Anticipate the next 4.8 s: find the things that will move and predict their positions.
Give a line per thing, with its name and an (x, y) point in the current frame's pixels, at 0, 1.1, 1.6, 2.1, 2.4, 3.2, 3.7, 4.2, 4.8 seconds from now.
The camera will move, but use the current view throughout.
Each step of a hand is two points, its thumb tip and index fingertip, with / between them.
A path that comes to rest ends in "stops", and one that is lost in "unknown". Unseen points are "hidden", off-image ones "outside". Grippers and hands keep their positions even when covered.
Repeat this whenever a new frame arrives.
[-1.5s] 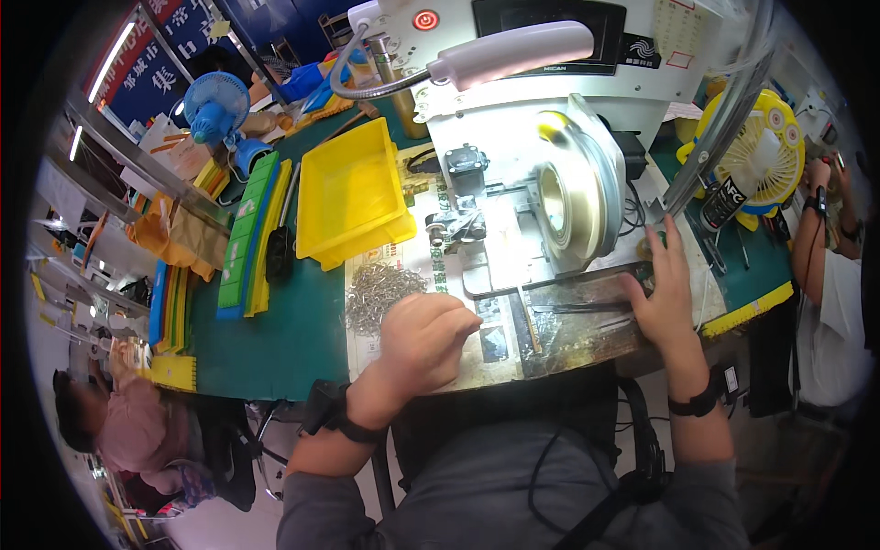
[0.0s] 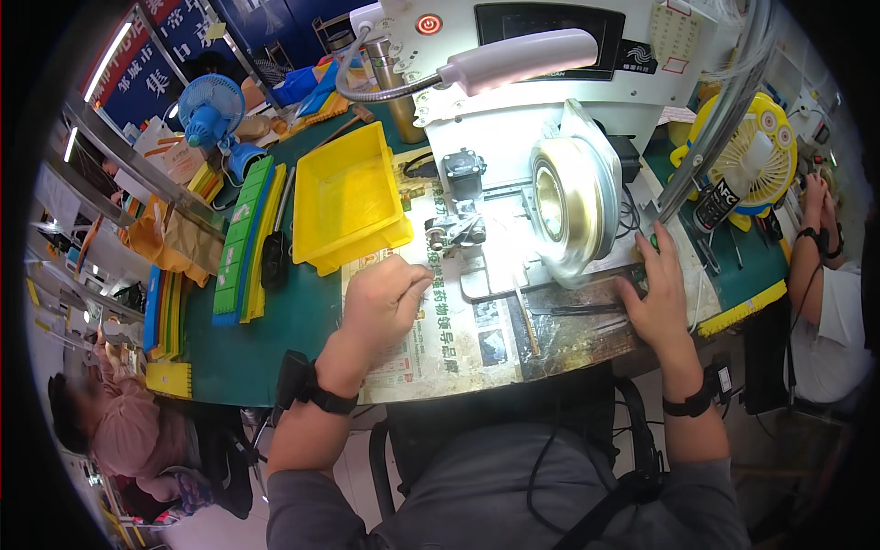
black metal tweezers: (580, 309) (580, 309) (580, 309) (580, 309) (580, 309) (580, 309) (580, 309) (563, 307) (558, 312)

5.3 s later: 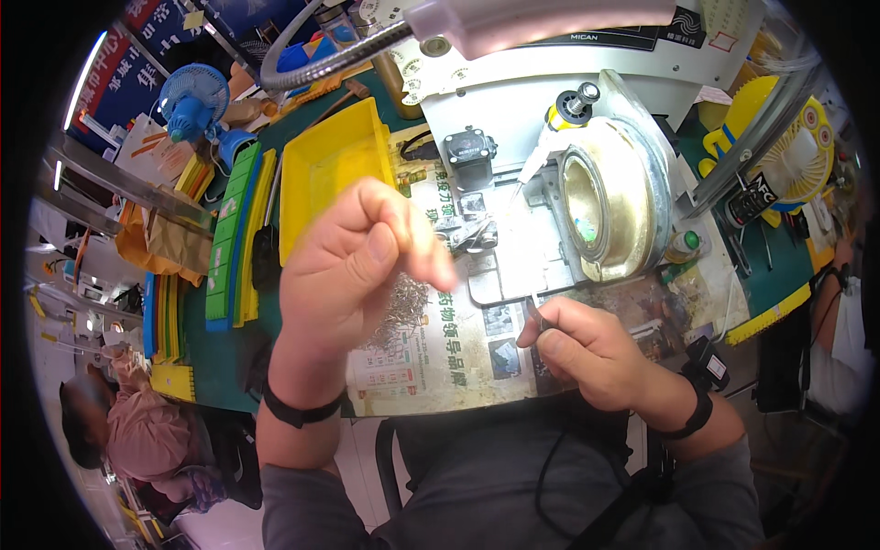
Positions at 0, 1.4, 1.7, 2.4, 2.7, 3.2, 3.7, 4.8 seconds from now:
black metal tweezers: (536, 316) (508, 235) (508, 230) (574, 321) (616, 320) (676, 317) stops
left hand: (388, 234)/(396, 240) (474, 309)/(472, 306) (477, 311)/(472, 307) (289, 173)/(282, 160) (374, 219)/(359, 185) (466, 253)/(463, 266) (472, 256)/(462, 269) (448, 260)/(437, 262)
right hand: (540, 336)/(524, 345) (514, 243)/(504, 288) (516, 241)/(506, 286) (583, 339)/(585, 346) (595, 339)/(594, 309) (494, 222)/(492, 221) (511, 206)/(503, 214) (511, 226)/(516, 248)

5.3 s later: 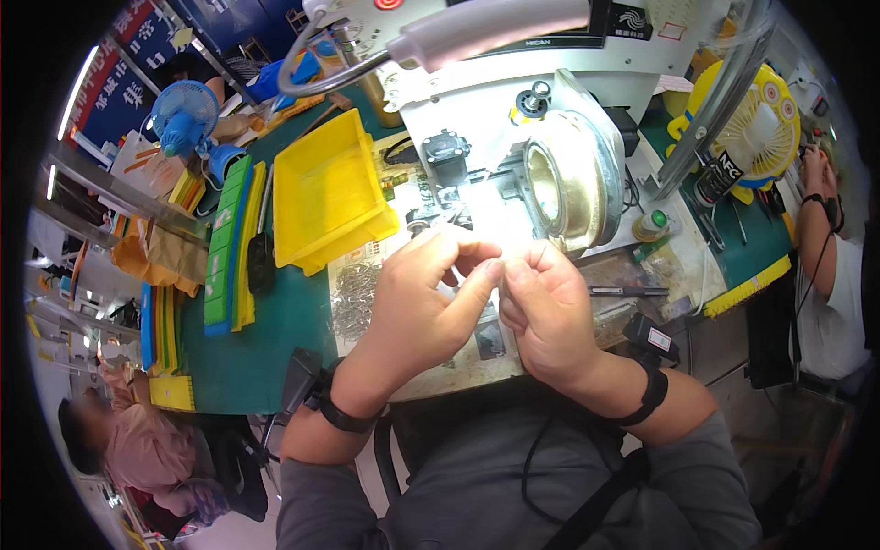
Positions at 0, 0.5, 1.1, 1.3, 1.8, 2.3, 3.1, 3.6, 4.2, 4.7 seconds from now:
right hand: (510, 263)/(502, 268) (532, 299)/(530, 308) (526, 273)/(525, 264) (518, 273)/(513, 255) (538, 296)/(541, 253) (608, 285)/(615, 268) (739, 224)/(736, 227) (733, 225)/(729, 228) (702, 229)/(698, 232) unknown

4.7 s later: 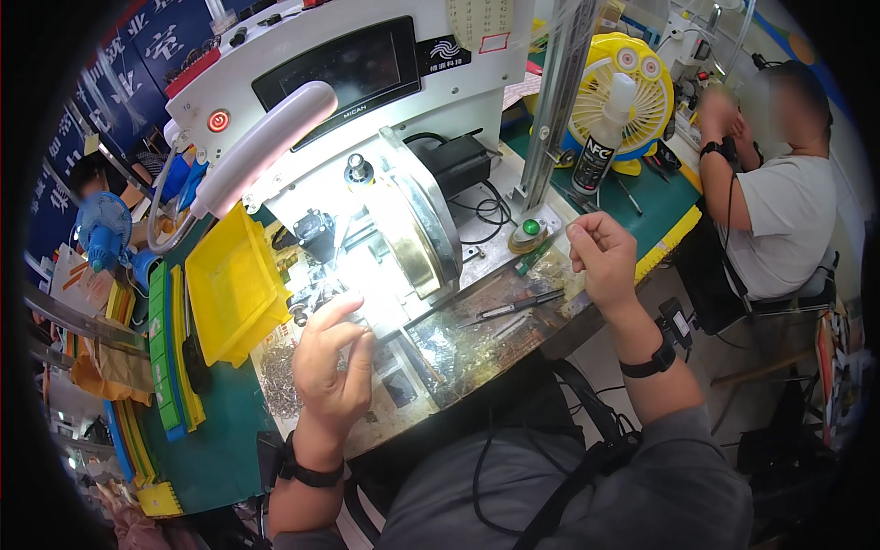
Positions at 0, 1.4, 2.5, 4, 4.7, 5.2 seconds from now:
thin wire strand: hidden hidden (387, 326) hidden (392, 304) (394, 302)

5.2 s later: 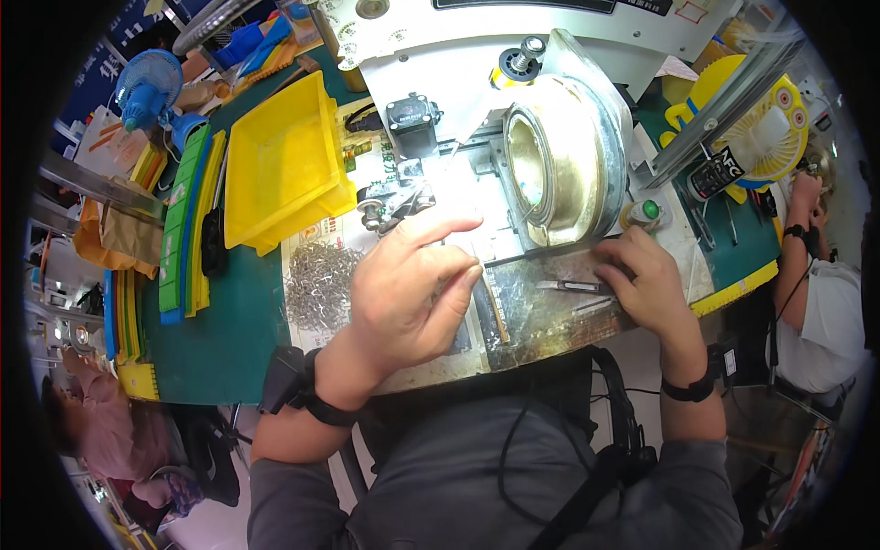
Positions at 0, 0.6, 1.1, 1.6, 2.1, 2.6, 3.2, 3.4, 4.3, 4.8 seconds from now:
black metal tweezers: (577, 286) (577, 286) (575, 284) (612, 272) (634, 266) (611, 271) hidden hidden hidden (593, 279)
left hand: (472, 268)/(470, 259) (467, 270)/(464, 263) (470, 265)/(464, 257) (469, 269)/(474, 255) (469, 267)/(474, 255) (473, 275)/(473, 265) (464, 275)/(467, 261) (466, 274)/(469, 260) (453, 269)/(448, 264) (458, 269)/(453, 260)
right hand: (604, 269)/(604, 255) (604, 265)/(605, 256) (609, 281)/(612, 265) (653, 298)/(663, 283) (633, 266)/(631, 261) (635, 238)/(640, 228) (512, 269)/(500, 235) (510, 265)/(500, 245) (585, 274)/(593, 247) (721, 235)/(722, 225)

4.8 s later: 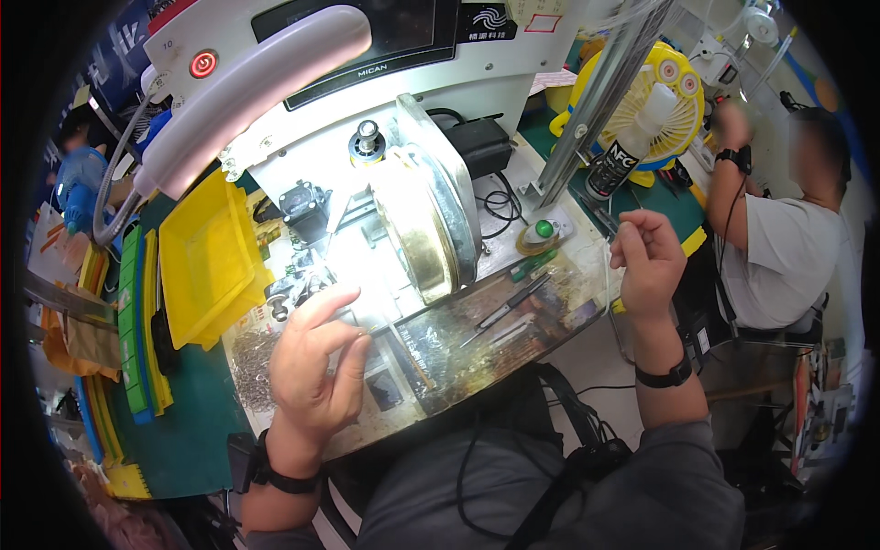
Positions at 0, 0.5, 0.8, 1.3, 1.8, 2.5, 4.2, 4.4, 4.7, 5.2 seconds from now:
white needle-tip glue bottle: hidden hidden hidden hidden hidden hidden (461, 277) (530, 259) (709, 227) (730, 120)
right hand: (622, 229)/(621, 219) (648, 204)/(646, 198) (650, 176)/(653, 161) (621, 174)/(625, 163) (610, 190)/(613, 183) (697, 97)/(703, 97) (460, 323)/(485, 215) (561, 302)/(549, 199) (747, 250)/(721, 195) (744, 116)/(732, 107)

